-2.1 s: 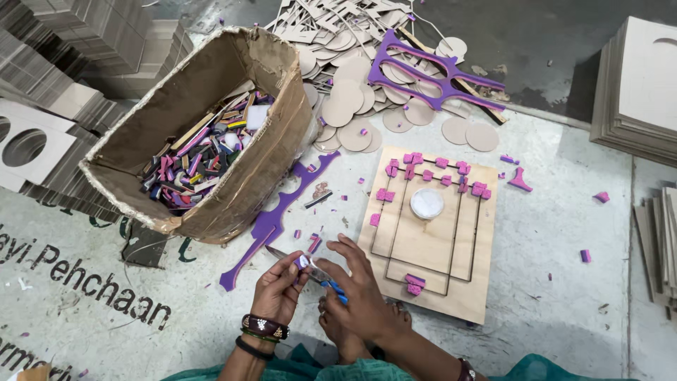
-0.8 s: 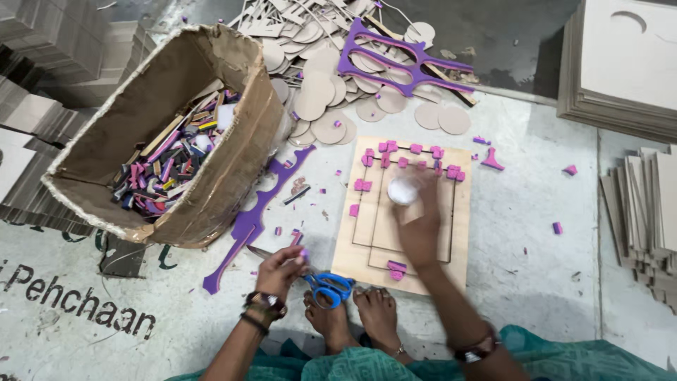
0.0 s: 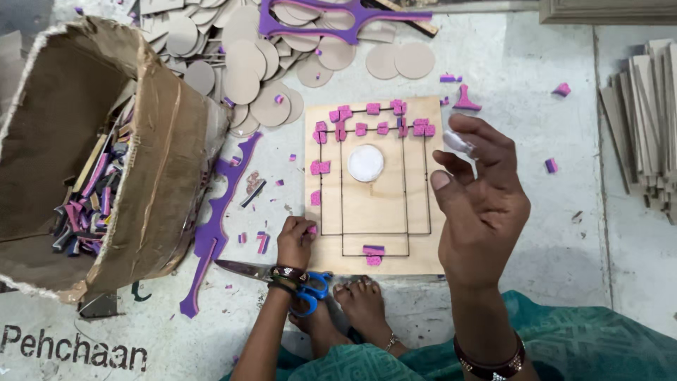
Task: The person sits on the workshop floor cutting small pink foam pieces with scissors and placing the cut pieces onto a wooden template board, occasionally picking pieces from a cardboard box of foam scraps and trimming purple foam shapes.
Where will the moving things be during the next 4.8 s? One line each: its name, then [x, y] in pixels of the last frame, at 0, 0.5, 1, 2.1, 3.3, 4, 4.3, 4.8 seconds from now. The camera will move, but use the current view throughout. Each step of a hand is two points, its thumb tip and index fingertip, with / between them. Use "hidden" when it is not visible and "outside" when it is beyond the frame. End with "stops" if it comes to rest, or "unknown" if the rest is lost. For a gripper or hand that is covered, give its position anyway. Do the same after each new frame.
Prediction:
left hand: [308, 235]/[313, 224] [313, 236]/[313, 226] [310, 234]/[314, 230] [308, 233]/[316, 232] [214, 289]/[223, 264] [226, 295]/[225, 274] [215, 290]/[215, 269] [220, 296]/[219, 274]
right hand: [438, 175]/[456, 146] [413, 177]/[422, 150] [398, 182]/[404, 155] [392, 234]/[400, 200] [255, 330]/[222, 300] [249, 316]/[203, 296] [247, 318]/[203, 311] [245, 322]/[199, 312]

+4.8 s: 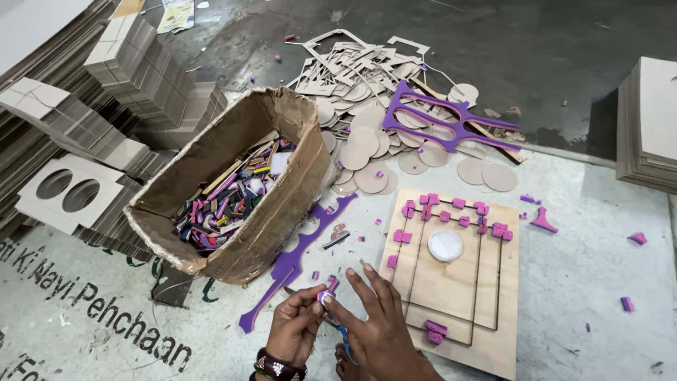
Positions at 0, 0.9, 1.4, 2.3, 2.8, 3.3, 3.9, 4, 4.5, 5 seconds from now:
small pink-purple foam piece: [325, 298] [317, 294] [362, 305] [401, 293] [401, 291] [396, 294] stops
left hand: [317, 306]/[320, 288] [305, 297]/[315, 285] [357, 301]/[360, 293] [404, 290]/[398, 288] [395, 284]/[401, 281] [390, 288]/[396, 288] [382, 283]/[386, 279] [382, 282]/[386, 279] [380, 281]/[384, 282] [295, 273]/[295, 266]
right hand: [353, 327]/[329, 300] [374, 303]/[373, 281] [524, 253]/[548, 228] [540, 248]/[554, 226] [531, 249]/[546, 228] [530, 250]/[542, 229] [406, 290]/[404, 263] [404, 289]/[402, 261] [398, 289]/[402, 257] [457, 253]/[464, 235]

